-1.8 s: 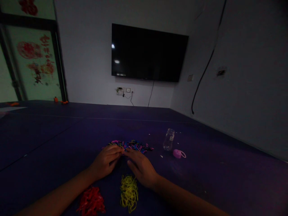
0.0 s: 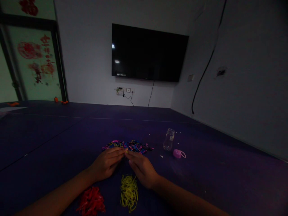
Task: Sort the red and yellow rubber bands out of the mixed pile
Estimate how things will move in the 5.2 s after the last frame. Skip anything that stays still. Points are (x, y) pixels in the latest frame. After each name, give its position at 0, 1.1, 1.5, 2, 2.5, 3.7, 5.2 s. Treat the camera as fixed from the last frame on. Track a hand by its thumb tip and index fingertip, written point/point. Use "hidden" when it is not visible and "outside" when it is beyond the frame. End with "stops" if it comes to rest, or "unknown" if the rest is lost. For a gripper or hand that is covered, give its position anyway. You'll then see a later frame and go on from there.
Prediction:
left hand: (119, 160)/(128, 157) (120, 161)/(128, 160) (119, 159)/(124, 158) (116, 150)/(120, 150) (120, 158)/(126, 152) (116, 151)/(121, 151) (116, 153)/(122, 151)
right hand: (129, 163)/(121, 156) (129, 161)/(121, 156) (132, 163)/(123, 160) (131, 180)/(136, 188) (130, 174)/(136, 183) stops

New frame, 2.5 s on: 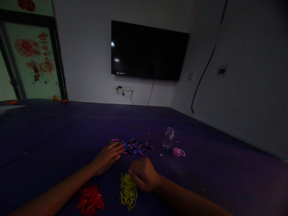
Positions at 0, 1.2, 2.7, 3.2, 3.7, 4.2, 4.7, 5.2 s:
left hand: (120, 157)/(126, 151) (115, 150)/(120, 150) (116, 151)/(122, 150) (116, 150)/(121, 147) (117, 151)/(118, 154) (119, 156)/(122, 156) (118, 154)/(123, 147) (118, 154)/(123, 148)

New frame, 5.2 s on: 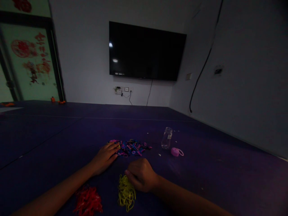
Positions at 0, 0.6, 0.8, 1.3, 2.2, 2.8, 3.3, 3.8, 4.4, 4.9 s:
left hand: (116, 155)/(121, 149) (117, 153)/(120, 154) (115, 149)/(118, 152) (113, 150)/(118, 148) (115, 153)/(120, 152) (114, 151)/(118, 155) (114, 151)/(118, 156) (113, 152)/(117, 153) stops

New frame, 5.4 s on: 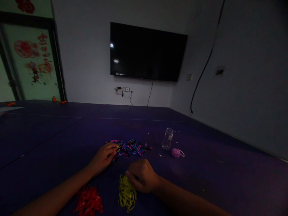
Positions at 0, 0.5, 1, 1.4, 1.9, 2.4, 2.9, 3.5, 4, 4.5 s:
yellow rubber band: (118, 146) (119, 147) (119, 149) (117, 148) (114, 148) (111, 149) (112, 150) (113, 151) (112, 150) (111, 152)
left hand: (116, 151)/(121, 150) (117, 154)/(123, 152) (117, 155)/(122, 153) (116, 153)/(122, 151) (113, 151)/(117, 151) (112, 149)/(114, 150) (113, 151)/(115, 151) (113, 152)/(116, 152) (113, 149)/(115, 149) (112, 148)/(113, 147)

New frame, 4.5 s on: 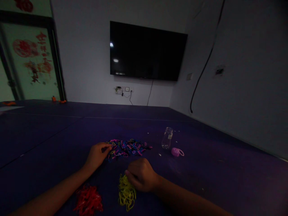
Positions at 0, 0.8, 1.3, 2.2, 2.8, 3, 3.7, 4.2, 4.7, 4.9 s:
yellow rubber band: (111, 152) (112, 151) (121, 152) (121, 163) (122, 171) (123, 170) (123, 171) stops
left hand: (111, 147)/(113, 147) (113, 151)/(115, 152) (116, 157)/(121, 157) (116, 167)/(126, 164) (120, 161)/(120, 165) (122, 166)/(122, 168) (123, 166)/(127, 165) (115, 148)/(117, 150) (107, 143)/(109, 139) (109, 143)/(110, 140)
right hand: (126, 173)/(132, 181) (125, 174)/(131, 181) (127, 164)/(121, 155) (126, 164)/(122, 165) (128, 174)/(126, 176) (128, 169)/(125, 174) (126, 170)/(127, 177) (128, 159)/(126, 164) (127, 159)/(123, 161) (127, 159)/(122, 158)

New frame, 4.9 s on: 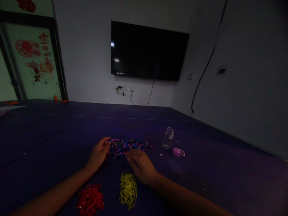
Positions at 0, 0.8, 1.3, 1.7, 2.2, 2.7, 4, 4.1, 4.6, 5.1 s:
left hand: (110, 143)/(111, 139) (108, 145)/(112, 142) (109, 147)/(114, 144) (113, 149)/(117, 146) (116, 151)/(119, 147) (115, 150)/(117, 143) (113, 148)/(115, 152) (113, 147)/(114, 152) (113, 147)/(117, 147) (112, 148)/(113, 146)
right hand: (128, 158)/(123, 157) (127, 159)/(124, 164) stops

